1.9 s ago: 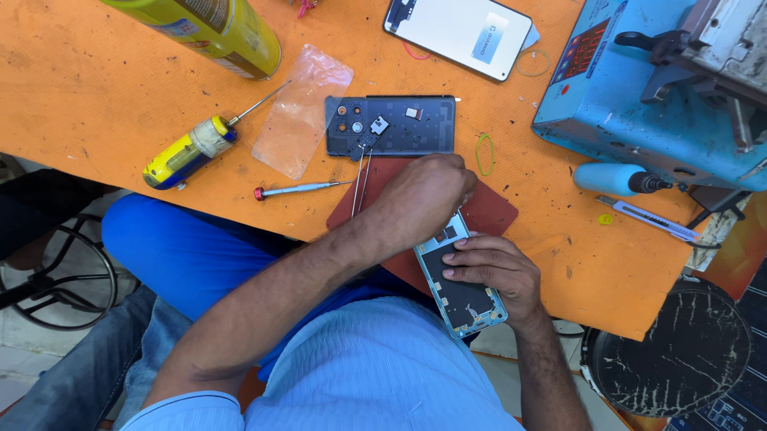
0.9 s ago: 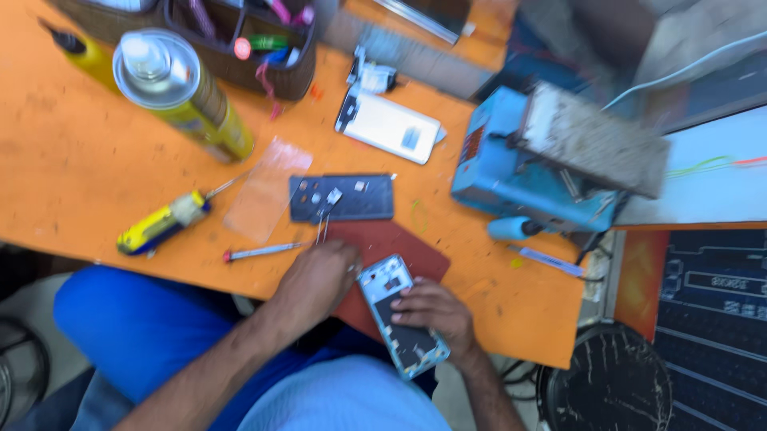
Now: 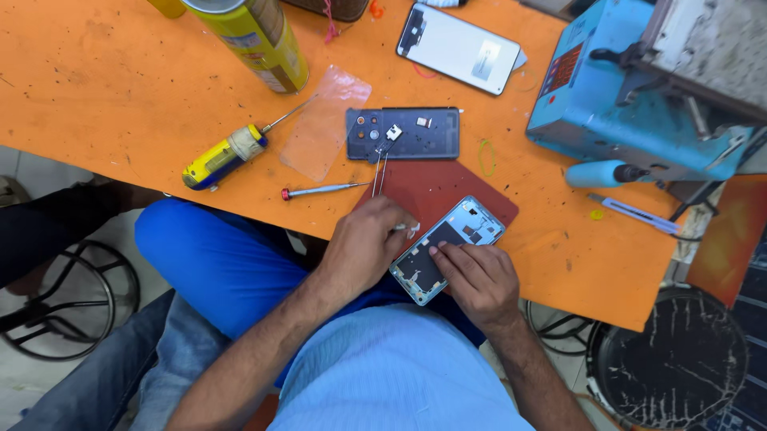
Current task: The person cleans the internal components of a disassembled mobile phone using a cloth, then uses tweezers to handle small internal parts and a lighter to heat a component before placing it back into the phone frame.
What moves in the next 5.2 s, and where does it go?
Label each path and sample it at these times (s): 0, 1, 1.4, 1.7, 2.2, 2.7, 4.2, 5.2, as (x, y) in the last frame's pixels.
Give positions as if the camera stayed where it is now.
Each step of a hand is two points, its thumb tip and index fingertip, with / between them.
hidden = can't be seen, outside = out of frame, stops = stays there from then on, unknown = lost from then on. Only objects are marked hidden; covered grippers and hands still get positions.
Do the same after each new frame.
light blue phone frame: (446, 251) (455, 244) (453, 249) (451, 244) (451, 242) (453, 242) (448, 244) (473, 238)
left hand: (407, 231)/(410, 224) (443, 217)/(455, 204) (455, 214)/(461, 205) (381, 271)/(392, 258) (402, 254)/(413, 237) (419, 238)/(426, 232) (444, 221)/(448, 213) (408, 233)/(410, 225)
right hand: (441, 267)/(435, 248) (447, 257)/(437, 246) (446, 259)/(437, 247) (448, 256)/(436, 243) (450, 252)/(436, 240) (448, 253)/(436, 240) (442, 257)/(433, 241) (467, 241)/(449, 231)

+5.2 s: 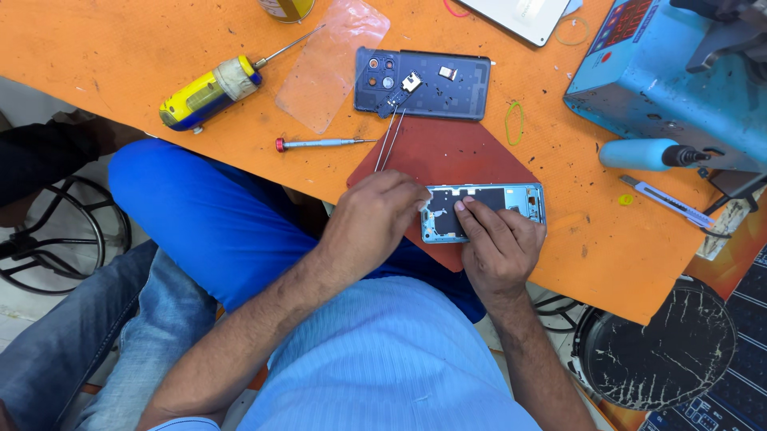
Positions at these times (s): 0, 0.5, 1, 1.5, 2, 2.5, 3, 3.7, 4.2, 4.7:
small white cloth: (424, 201) hidden hidden hidden hidden (428, 196) (426, 202) (424, 191) (426, 175) (413, 190)
left hand: (414, 203)/(418, 195) (419, 193)/(418, 193) (440, 189)/(437, 187) (428, 189)/(424, 189) (397, 196)/(402, 189) (404, 221)/(414, 208) (402, 231)/(411, 220) (401, 213)/(415, 198) (402, 202)/(416, 187) (423, 201)/(429, 196)

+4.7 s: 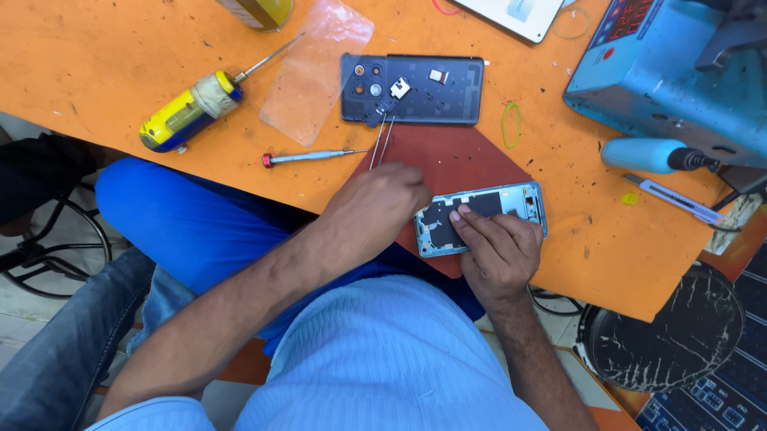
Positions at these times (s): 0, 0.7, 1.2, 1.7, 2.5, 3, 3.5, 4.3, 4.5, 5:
light blue phone frame: (479, 219) (479, 222) (481, 219) (482, 221) (477, 203) (523, 260) (482, 278) (458, 269) stops
small white cloth: (407, 201) (390, 221) hidden hidden (406, 174) stops
metal tweezers: (380, 146) (380, 146) (380, 146) (380, 146) (380, 146) (380, 146) (380, 146) (365, 176) (365, 181) (363, 228)
left hand: (418, 210)/(425, 204) (384, 211)/(390, 207) (413, 202)/(412, 197) (451, 208)/(459, 197) (469, 245)/(467, 212) (459, 258)/(470, 239) (387, 236)/(403, 213) (361, 210)/(374, 193) (357, 212)/(369, 193) (380, 230)/(378, 216)
right hand: (471, 227)/(456, 215) (473, 226)/(456, 216) (470, 224)/(456, 215) (470, 225)/(457, 217) (486, 215)/(502, 188) (520, 290)/(585, 208) (472, 282)/(457, 253) (455, 284)/(444, 261) stops

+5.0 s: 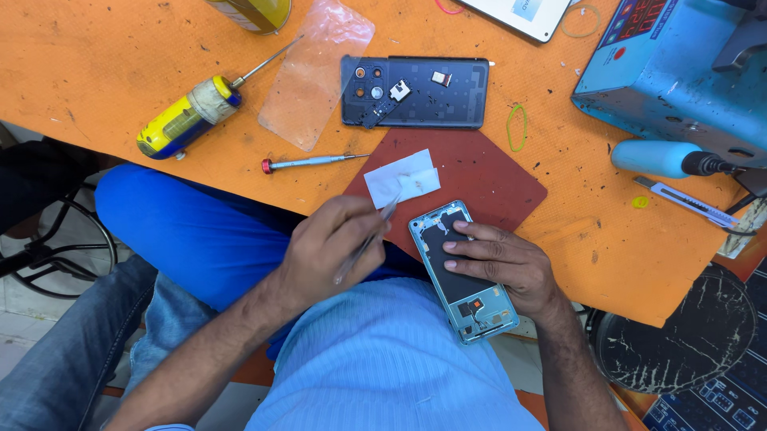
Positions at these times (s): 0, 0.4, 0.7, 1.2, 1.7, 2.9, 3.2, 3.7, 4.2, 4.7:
small white cloth: (401, 178) (401, 178) (401, 178) (401, 178) (401, 178) (412, 166) (397, 162) stops
metal tweezers: (366, 243) (377, 257) (387, 239) (396, 237) (403, 232) (395, 245) (375, 245) (394, 245) (403, 231) (420, 237)
left hand: (383, 236)/(380, 223) (410, 233)/(415, 218) (421, 227)/(425, 213) (430, 222)/(426, 217) (438, 218)/(433, 213) (419, 227)/(419, 211) (403, 222)/(399, 204) (431, 227)/(425, 219) (442, 222)/(434, 214) (451, 221)/(445, 213)

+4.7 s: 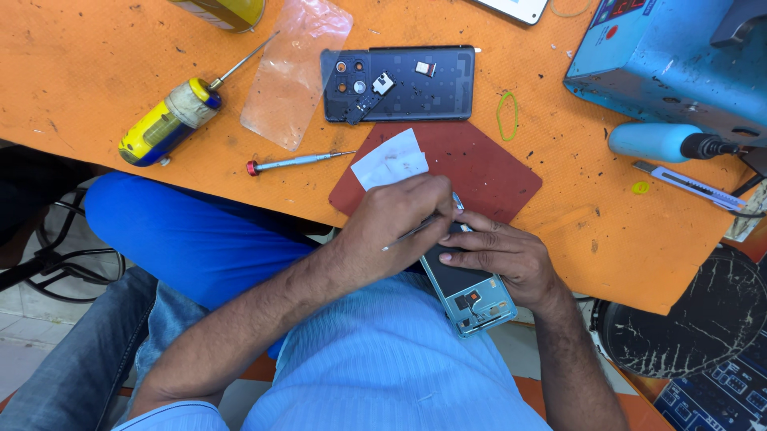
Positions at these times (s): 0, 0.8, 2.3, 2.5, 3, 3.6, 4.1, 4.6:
light blue phone frame: (461, 263) (500, 272) outside outside hidden hidden hidden hidden
metal tweezers: (413, 232) (404, 185) stops
small black circuit board: (374, 93) (374, 93) (374, 93) (374, 93) (374, 93) (364, 91) (379, 113) (438, 162)
dark blue phone back cover: (398, 84) (398, 84) (398, 84) (398, 84) (395, 86) (395, 88) (397, 100) (383, 111)
left hand: (443, 215)/(436, 208) (430, 239)/(440, 212) outside outside (317, 168)/(301, 103) (349, 133)/(344, 105) (352, 153)/(355, 119) (384, 196)/(391, 181)
right hand: (457, 276)/(445, 255) (496, 273)/(488, 256) (450, 205)/(446, 199) (454, 187)/(451, 177) (424, 155)/(422, 74) (429, 150)/(445, 61) (429, 163)/(443, 77) (439, 179)/(432, 164)

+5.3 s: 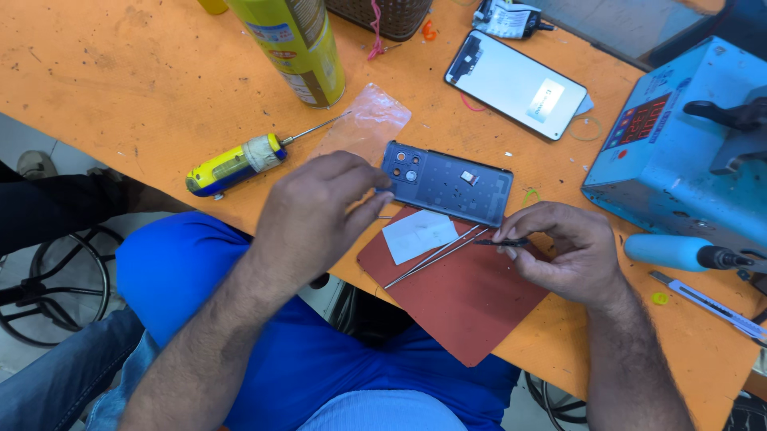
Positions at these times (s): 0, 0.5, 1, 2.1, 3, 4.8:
small black circuit board: (503, 242) (480, 237) (479, 232) (494, 228) (500, 223) (496, 222)
small red-capped screwdriver: (318, 219) (318, 219) (318, 219) (318, 219) (316, 224) (330, 188)
left hand: (388, 207)/(382, 190) (492, 297)/(503, 275) (226, 157)/(190, 135) (154, 55)/(126, 45) (302, 199)/(289, 178) unknown
right hand: (515, 253)/(515, 237) (499, 253)/(496, 238) (491, 247)/(488, 232) (503, 242)/(500, 228) (505, 236)/(507, 224) (502, 235)/(502, 223)

